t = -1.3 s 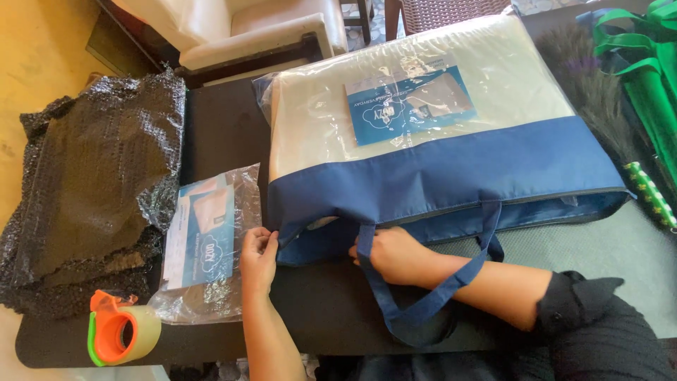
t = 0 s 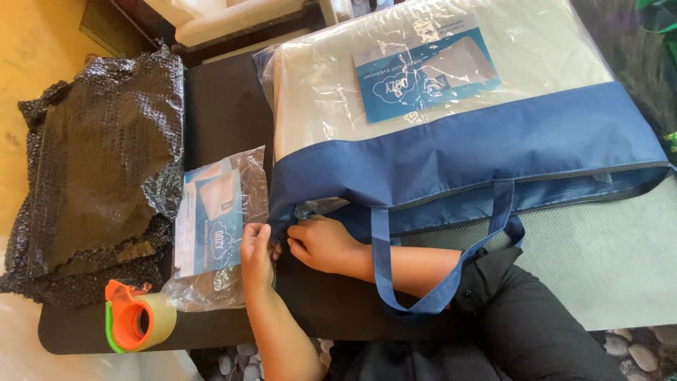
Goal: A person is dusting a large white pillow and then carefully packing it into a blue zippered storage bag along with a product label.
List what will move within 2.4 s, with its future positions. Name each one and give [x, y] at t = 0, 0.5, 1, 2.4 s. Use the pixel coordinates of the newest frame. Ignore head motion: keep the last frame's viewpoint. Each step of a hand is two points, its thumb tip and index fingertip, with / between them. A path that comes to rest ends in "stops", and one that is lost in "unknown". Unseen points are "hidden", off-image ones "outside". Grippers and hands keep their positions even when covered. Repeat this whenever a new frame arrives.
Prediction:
blue and clear zippered storage bag with pillow and label: [441, 119] [442, 118] [444, 120] [438, 136]
left hand: [270, 226]/[266, 229] [259, 226]/[267, 228] [250, 222]/[257, 236] [237, 233]/[241, 250]
right hand: [291, 241]/[292, 241] [289, 249]/[293, 248] [365, 236]/[374, 241] outside

